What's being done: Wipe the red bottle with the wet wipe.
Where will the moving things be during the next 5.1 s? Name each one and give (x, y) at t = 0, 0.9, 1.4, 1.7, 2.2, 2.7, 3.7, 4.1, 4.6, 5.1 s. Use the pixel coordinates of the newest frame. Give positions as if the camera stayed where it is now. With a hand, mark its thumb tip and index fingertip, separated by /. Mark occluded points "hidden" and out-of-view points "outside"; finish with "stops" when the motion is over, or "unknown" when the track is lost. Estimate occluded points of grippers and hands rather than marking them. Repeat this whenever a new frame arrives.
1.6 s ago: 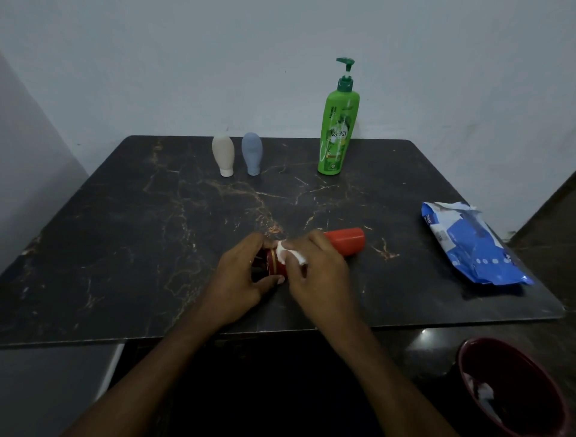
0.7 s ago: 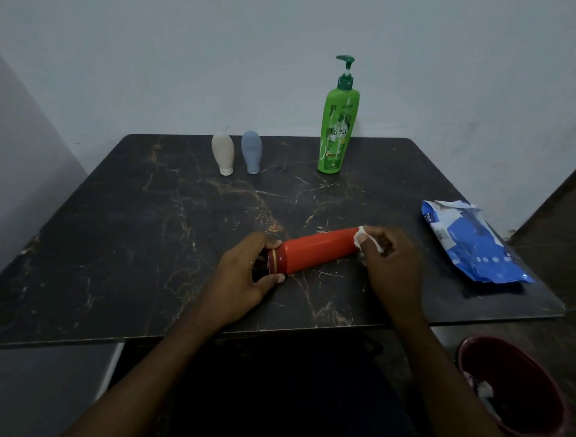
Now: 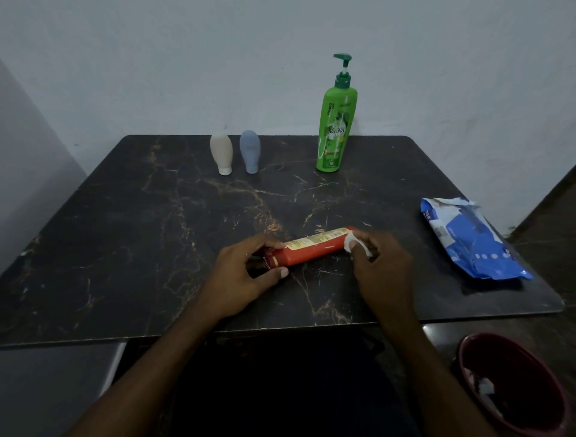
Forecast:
white wet wipe: (354, 242) (297, 262) (361, 246) (361, 242) (364, 245) (335, 240) (287, 259) (352, 235) (357, 235) (345, 234)
left hand: (285, 269)/(282, 245) (282, 272)/(281, 249) (285, 270)/(285, 241) (285, 273)/(278, 232) (283, 276)/(277, 231) (285, 278)/(277, 233) (286, 281)/(279, 239) (286, 280)/(279, 239) (279, 271)/(276, 239) (279, 272)/(272, 245)
right hand: (353, 243)/(354, 233) (297, 261)/(294, 252) (361, 246)/(364, 238) (360, 240)/(360, 234) (362, 244)/(363, 239) (335, 239)/(335, 234) (290, 257)/(288, 246) (353, 234)/(354, 224) (359, 234)/(360, 223) (346, 232)/(343, 220)

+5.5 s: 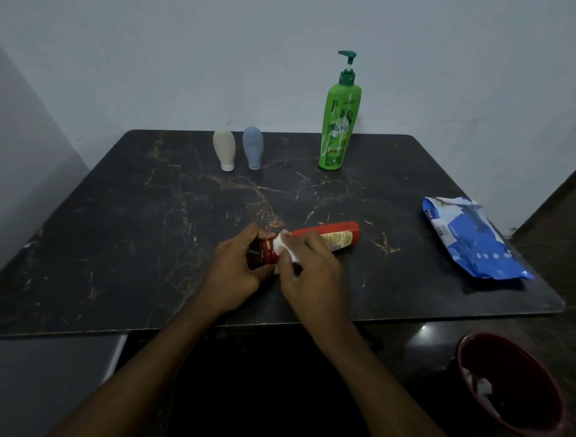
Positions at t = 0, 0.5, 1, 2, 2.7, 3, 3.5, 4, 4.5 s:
red bottle: (310, 241) (306, 243) (307, 243) (311, 244) (309, 242) (306, 240) (287, 234) (278, 237) (281, 245)
white wet wipe: (283, 244) (326, 238) (347, 237) (280, 257) (282, 254) (339, 233) (333, 235) (301, 265) (337, 252)
left hand: (280, 268)/(275, 243) (285, 268)/(275, 241) (285, 268)/(276, 240) (268, 266)/(277, 244) (272, 262)/(273, 245) (278, 257)/(275, 237) (254, 221)/(236, 201) (293, 206)/(276, 202) (305, 254)/(286, 217)
right hand: (284, 249)/(285, 229) (332, 237)/(333, 234) (347, 233)/(349, 229) (281, 257)/(278, 249) (286, 258)/(282, 244) (338, 233)/(336, 217) (332, 232)/(328, 223) (298, 263)/(294, 259) (339, 251)/(339, 235)

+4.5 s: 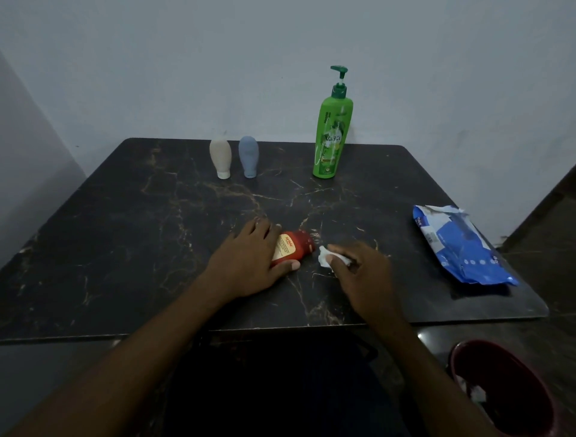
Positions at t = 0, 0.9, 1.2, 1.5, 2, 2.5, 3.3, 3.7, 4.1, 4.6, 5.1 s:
red bottle: (275, 251) (278, 252) (280, 253) (279, 252) (286, 251) (285, 252) (274, 259) (274, 261) (274, 266) (270, 243) (268, 242)
white wet wipe: (329, 258) (305, 254) (295, 231) (310, 262) (306, 245) (313, 241) (311, 249) (308, 261) (311, 243) (321, 251) (319, 267)
left hand: (298, 260)/(280, 224) (301, 264)/(277, 229) (302, 265)/(276, 229) (302, 263)/(274, 230) (302, 262)/(288, 235) (303, 263)/(295, 234) (306, 266)/(291, 240) (308, 271)/(288, 246) (318, 282)/(289, 249) (302, 264)/(270, 219) (279, 252)/(265, 221)
right hand: (331, 257)/(331, 242) (305, 248)/(302, 240) (297, 225)/(300, 224) (312, 260)/(306, 254) (315, 249)/(311, 234) (319, 240)/(312, 225) (315, 242)/(315, 243) (308, 264)/(308, 253) (312, 240)/(307, 242) (326, 253)/(313, 242) (317, 261)/(310, 251)

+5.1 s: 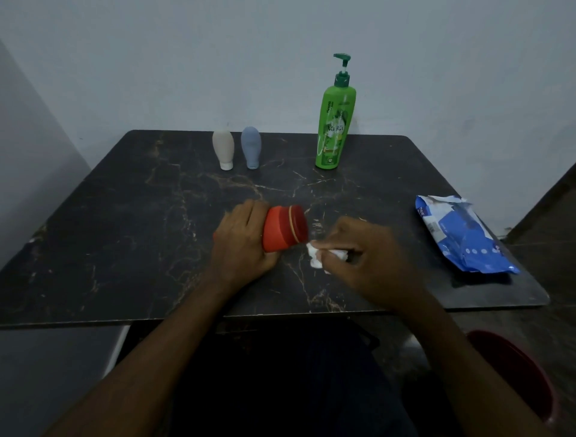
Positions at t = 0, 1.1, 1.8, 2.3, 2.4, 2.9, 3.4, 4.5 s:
red bottle: (271, 232) (268, 228) (235, 210) (234, 213) (234, 213) (231, 214) (231, 218) (243, 210)
white wet wipe: (321, 255) (307, 246) (304, 219) (281, 220) (267, 221) (270, 233) (283, 245) (281, 249)
left hand: (282, 241)/(268, 210) (280, 236)/(264, 209) (235, 185)/(240, 194) (237, 190)/(242, 205) (236, 191)/(244, 205) (239, 193)/(239, 208) (233, 196)/(238, 207) (270, 198)/(248, 199)
right hand: (319, 248)/(312, 239) (316, 242)/(309, 229) (310, 215)/(307, 200) (290, 222)/(284, 212) (279, 222)/(271, 213) (281, 234)/(273, 226) (283, 243)/(281, 240) (289, 245)/(280, 242)

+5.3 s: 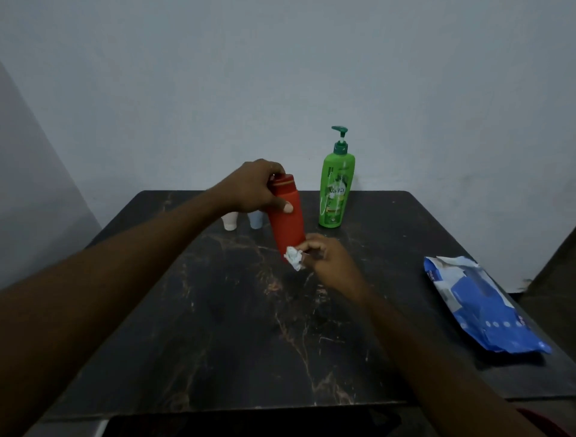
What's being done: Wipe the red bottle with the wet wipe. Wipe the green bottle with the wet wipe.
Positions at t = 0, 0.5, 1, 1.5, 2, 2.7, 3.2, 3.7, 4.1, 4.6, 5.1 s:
red bottle: (286, 217) (288, 197) stops
green pump bottle: (337, 187) (337, 187) (337, 187) (337, 187) (337, 187) (337, 186) (345, 191) (317, 279) (306, 300) stops
white wet wipe: (294, 258) (325, 233) (326, 235) (326, 235) (326, 234) (327, 234) (376, 233) (381, 286) (368, 283) (369, 300) (325, 316)
left hand: (292, 208)/(286, 182) (293, 188)/(288, 170) (297, 186)/(292, 168) (294, 187)/(293, 169) (311, 175)/(304, 141) (348, 169)/(330, 159) (349, 165)/(325, 168) (296, 265)/(288, 264) (268, 284)/(279, 277) (269, 287)/(278, 287) (269, 289)/(277, 289)
right hand: (293, 257)/(291, 254) (319, 223)/(321, 234) (327, 229)/(325, 230) (329, 230)/(326, 229) (327, 229)/(325, 229) (328, 228)/(323, 232) (379, 234)/(379, 228) (386, 285)/(381, 280) (372, 283)/(368, 276) (378, 306)/(377, 293) (332, 315)/(328, 322)

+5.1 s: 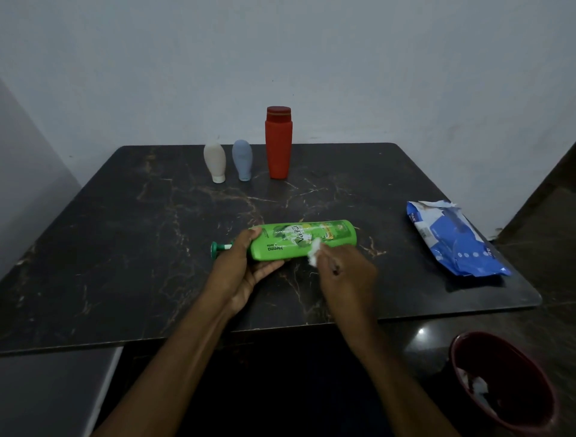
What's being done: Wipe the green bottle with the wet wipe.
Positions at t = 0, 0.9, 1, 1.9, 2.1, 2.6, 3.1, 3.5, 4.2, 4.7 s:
white wet wipe: (315, 252) (302, 249) (263, 259) (331, 250) (322, 251) (355, 241) (346, 240) (289, 245) (310, 235) (312, 226)
right hand: (321, 251)/(318, 257) (307, 250)/(303, 239) (268, 261)/(267, 247) (337, 247)/(336, 240) (329, 249)/(326, 241) (361, 239)/(361, 238) (348, 238)/(351, 237) (292, 246)/(289, 235) (320, 234)/(314, 225) (320, 219)/(315, 211)

